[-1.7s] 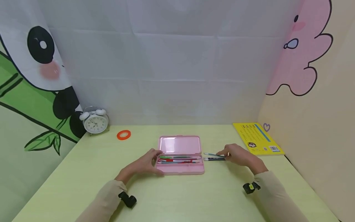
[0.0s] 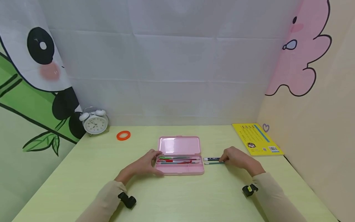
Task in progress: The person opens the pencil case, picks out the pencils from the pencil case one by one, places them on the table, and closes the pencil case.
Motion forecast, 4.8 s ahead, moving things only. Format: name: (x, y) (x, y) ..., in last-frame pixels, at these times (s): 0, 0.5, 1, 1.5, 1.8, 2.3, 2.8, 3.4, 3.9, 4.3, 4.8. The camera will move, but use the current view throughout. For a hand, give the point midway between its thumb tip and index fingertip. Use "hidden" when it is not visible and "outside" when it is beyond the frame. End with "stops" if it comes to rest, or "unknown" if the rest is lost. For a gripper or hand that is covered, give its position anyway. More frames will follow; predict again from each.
right hand: (216, 162) (218, 162) (217, 161) (216, 160) (216, 160) (216, 160) (216, 160) (210, 157) (192, 157) (186, 159) (184, 159)

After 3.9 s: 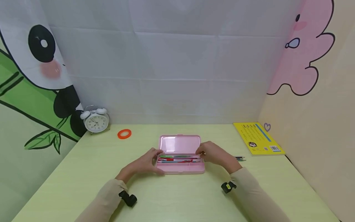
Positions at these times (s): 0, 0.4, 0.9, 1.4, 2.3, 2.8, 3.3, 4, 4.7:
red striped pencil: (181, 158) (181, 158) (181, 158) (181, 158) (181, 157) (184, 154) (200, 154) (219, 157) (225, 161)
right hand: (193, 156) (186, 158) (185, 158) (186, 159) (187, 159) (188, 158) (201, 157) (222, 159) (226, 163)

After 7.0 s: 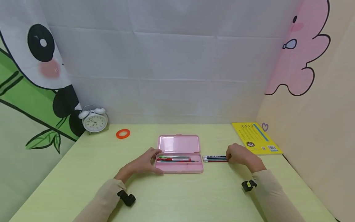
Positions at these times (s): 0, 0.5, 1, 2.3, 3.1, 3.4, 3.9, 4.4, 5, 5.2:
right hand: (222, 161) (222, 161) (222, 161) (200, 156) (182, 159) (183, 159) (184, 159) (181, 159) (177, 159) (178, 158)

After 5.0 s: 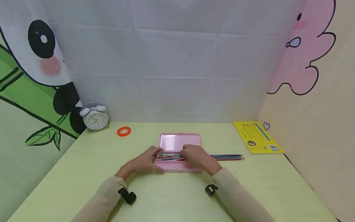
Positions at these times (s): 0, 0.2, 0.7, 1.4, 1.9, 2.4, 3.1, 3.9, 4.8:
blue-green pencil: (179, 158) (179, 157) (185, 151) (214, 154) (224, 156) (225, 163) stops
right hand: (178, 157) (179, 157) (191, 152) (214, 155) (222, 158) (223, 162) stops

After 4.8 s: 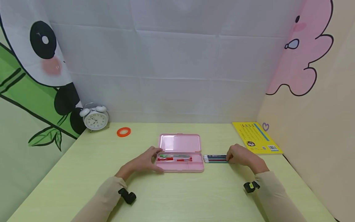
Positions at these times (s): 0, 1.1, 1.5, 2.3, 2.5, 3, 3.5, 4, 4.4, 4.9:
left hand: (159, 160) (159, 160) (159, 160) (159, 160) (159, 160) (159, 160) (160, 160) (159, 160) (156, 154) (155, 152)
right hand: (222, 162) (222, 160) (222, 160) (214, 156) (207, 155) (198, 152) (195, 147) (194, 147) (195, 143) (193, 144)

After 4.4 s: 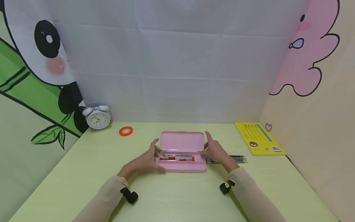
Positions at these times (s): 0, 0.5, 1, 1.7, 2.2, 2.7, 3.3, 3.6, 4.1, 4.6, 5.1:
pink pencil case: (183, 153) (182, 154) (181, 157) (179, 159) stops
right hand: (197, 143) (195, 144) (194, 144) (193, 155) (191, 158) (189, 159) (188, 160) (187, 159) stops

